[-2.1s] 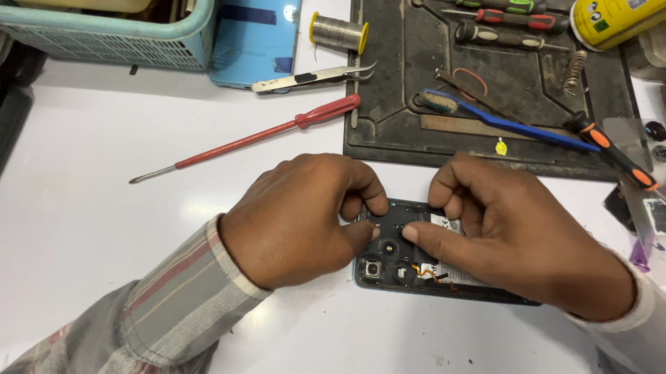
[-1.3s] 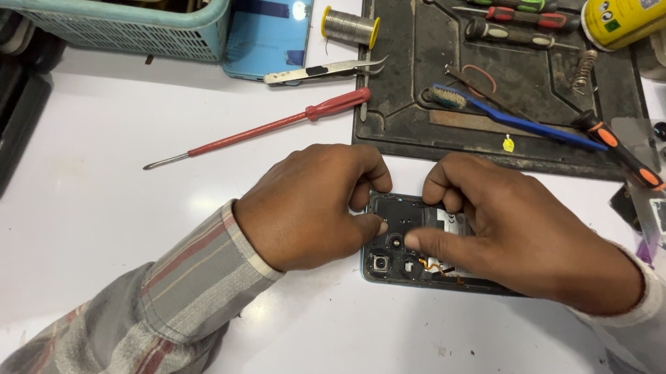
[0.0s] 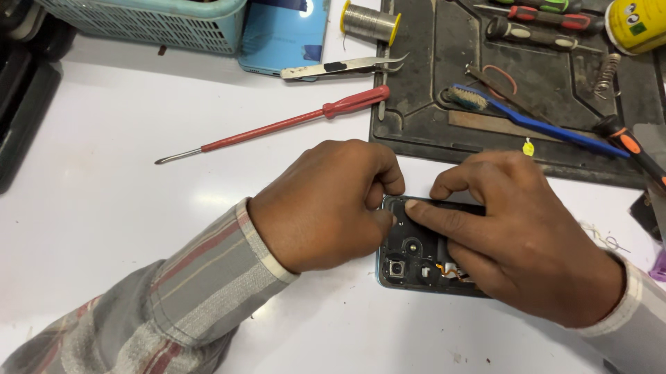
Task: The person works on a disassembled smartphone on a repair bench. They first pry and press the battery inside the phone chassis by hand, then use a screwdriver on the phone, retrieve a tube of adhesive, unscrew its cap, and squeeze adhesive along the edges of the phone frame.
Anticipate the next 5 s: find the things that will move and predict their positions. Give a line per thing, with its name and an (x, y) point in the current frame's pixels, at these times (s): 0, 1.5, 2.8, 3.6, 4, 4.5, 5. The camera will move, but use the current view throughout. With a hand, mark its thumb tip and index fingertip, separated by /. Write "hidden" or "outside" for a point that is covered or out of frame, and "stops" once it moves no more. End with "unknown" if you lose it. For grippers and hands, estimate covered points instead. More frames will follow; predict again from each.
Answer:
opened smartphone with exposed battery: (470, 247) (500, 272) (492, 289) (485, 285) (486, 288) (497, 290) (496, 283)
left hand: (381, 226)/(389, 199) (409, 250)/(408, 229) (429, 254)/(422, 219) (411, 307)/(437, 226) (410, 311)/(438, 225) (428, 328)/(449, 213) (412, 313)/(412, 231)
right hand: (456, 238)/(414, 211) (475, 265)/(437, 238) (490, 277)/(459, 254) (479, 290)/(456, 270) (475, 291)/(453, 270) (480, 266)/(446, 242) (466, 284)/(426, 263)

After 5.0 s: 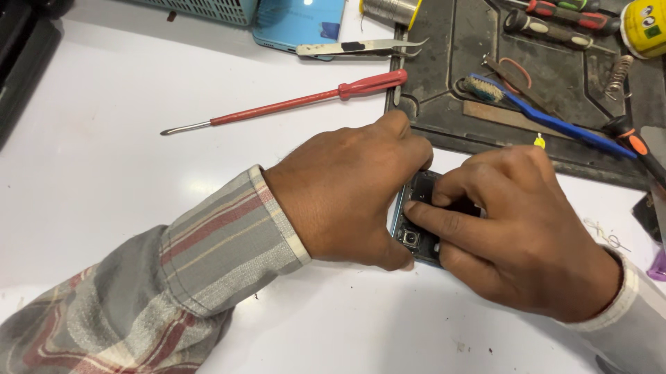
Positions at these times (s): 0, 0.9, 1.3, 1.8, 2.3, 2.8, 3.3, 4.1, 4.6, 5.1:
opened smartphone with exposed battery: (487, 231) (493, 240) (490, 241) (492, 241) (495, 243) (503, 252) (509, 249) (515, 248) (531, 243) (530, 232)
left hand: (400, 263)/(404, 182) (399, 268)/(402, 185) (400, 268)/(405, 188) (400, 272)/(405, 188) (399, 270)/(406, 188) (405, 279)/(412, 192) (406, 280)/(420, 189) (410, 278)/(424, 181) (430, 275)/(443, 175) (434, 266)/(443, 174)
right hand: (457, 236)/(417, 212) (455, 236)/(421, 210) (462, 218)/(427, 190) (455, 248)/(418, 225) (455, 243)/(420, 215) (474, 226)/(440, 194) (475, 222)/(446, 193) (508, 233)/(479, 206) (530, 249)/(498, 210) (525, 244)/(494, 212)

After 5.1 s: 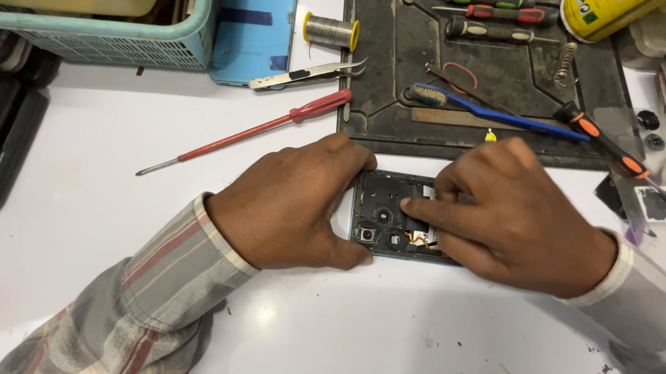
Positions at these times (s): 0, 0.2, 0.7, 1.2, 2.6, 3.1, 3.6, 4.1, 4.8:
right hand: (446, 234)/(411, 209) (442, 250)/(402, 230) (445, 229)/(408, 203) (454, 245)/(415, 225) (444, 235)/(407, 212) (442, 245)/(405, 222) (439, 255)/(404, 237) (446, 224)/(410, 199) (442, 221)/(401, 195)

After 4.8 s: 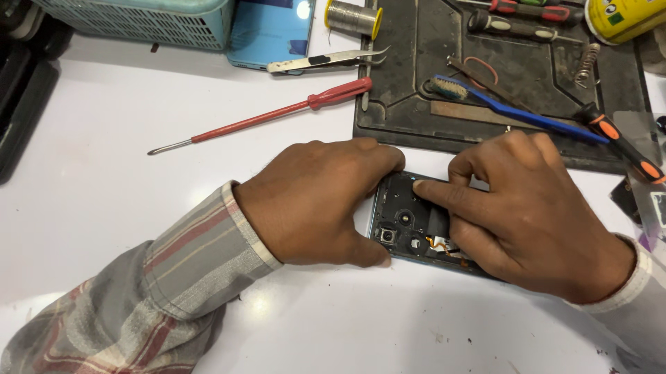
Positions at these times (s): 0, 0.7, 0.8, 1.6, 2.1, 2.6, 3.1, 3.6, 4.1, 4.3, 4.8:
opened smartphone with exposed battery: (462, 230) (477, 249) (472, 247) (470, 245) (473, 245) (474, 246) (472, 242) (472, 241) (472, 238) (471, 237) (471, 232)
left hand: (378, 260)/(386, 184) (388, 277)/(398, 194) (384, 274)/(395, 199) (387, 272)/(391, 202) (385, 270)/(391, 202) (386, 274)/(399, 194) (386, 269)/(398, 192) (388, 269)/(399, 188) (386, 269)/(395, 186) (386, 266)/(396, 182) (390, 266)/(398, 180)
right hand: (463, 218)/(423, 189) (476, 229)/(436, 195) (465, 227)/(427, 193) (447, 236)/(407, 206) (449, 231)/(411, 197) (480, 228)/(440, 200) (476, 261)/(438, 245) (470, 258)/(439, 245) (468, 254)/(434, 241) (475, 230)/(441, 212) (472, 250)/(436, 230)

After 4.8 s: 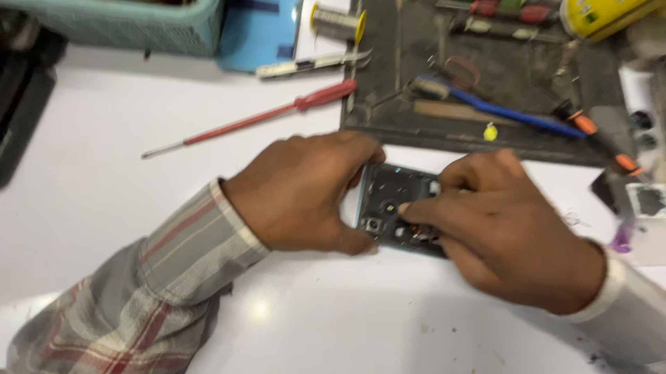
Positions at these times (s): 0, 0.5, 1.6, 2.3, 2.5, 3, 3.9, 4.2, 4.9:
opened smartphone with exposed battery: (446, 217) (453, 227) (453, 227) (444, 231) (443, 230) (440, 226) (428, 225) (424, 231) (402, 237)
blue toothbrush: (497, 110) (497, 110) (497, 110) (489, 111) (488, 111) (548, 74) (466, 102) stops
orange and black screwdriver: (610, 150) (610, 150) (610, 150) (610, 150) (610, 150) (610, 150) (610, 150) (617, 150) (624, 260)
left hand: (368, 251)/(375, 169) (374, 254)/(380, 153) (333, 169)/(329, 144) (372, 212)/(374, 142) (379, 225)/(385, 140) (372, 220)/(380, 129) (362, 222)/(378, 132) (353, 249)/(374, 143) (383, 259)/(393, 161)
right hand: (448, 235)/(412, 215) (565, 115)/(552, 91) (586, 105)/(589, 93) (518, 131)/(526, 119) (517, 131)/(525, 122) (581, 98)/(592, 84) outside (635, 160)/(653, 144) (608, 286)/(591, 267)

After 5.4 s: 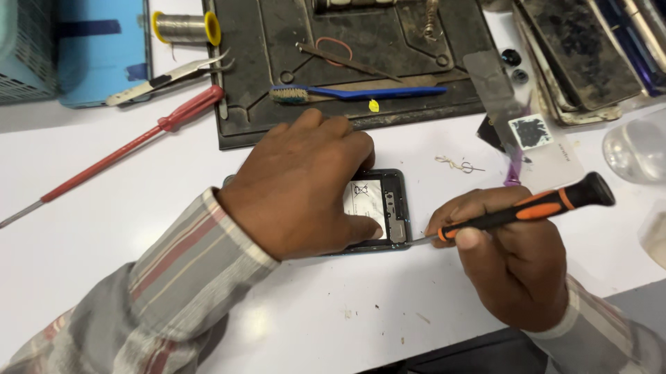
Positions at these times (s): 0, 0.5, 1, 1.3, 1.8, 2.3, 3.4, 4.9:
orange and black screwdriver: (512, 215) (508, 207) (516, 200) (506, 198) (498, 202) (490, 212) (480, 204) (486, 193)
right hand: (468, 233)/(461, 217) (459, 221)/(459, 202) (464, 211)/(463, 196) (456, 209)/(456, 192) (447, 212)/(446, 195) (441, 220)/(440, 196) (437, 208)/(437, 186) (444, 197)/(442, 176)

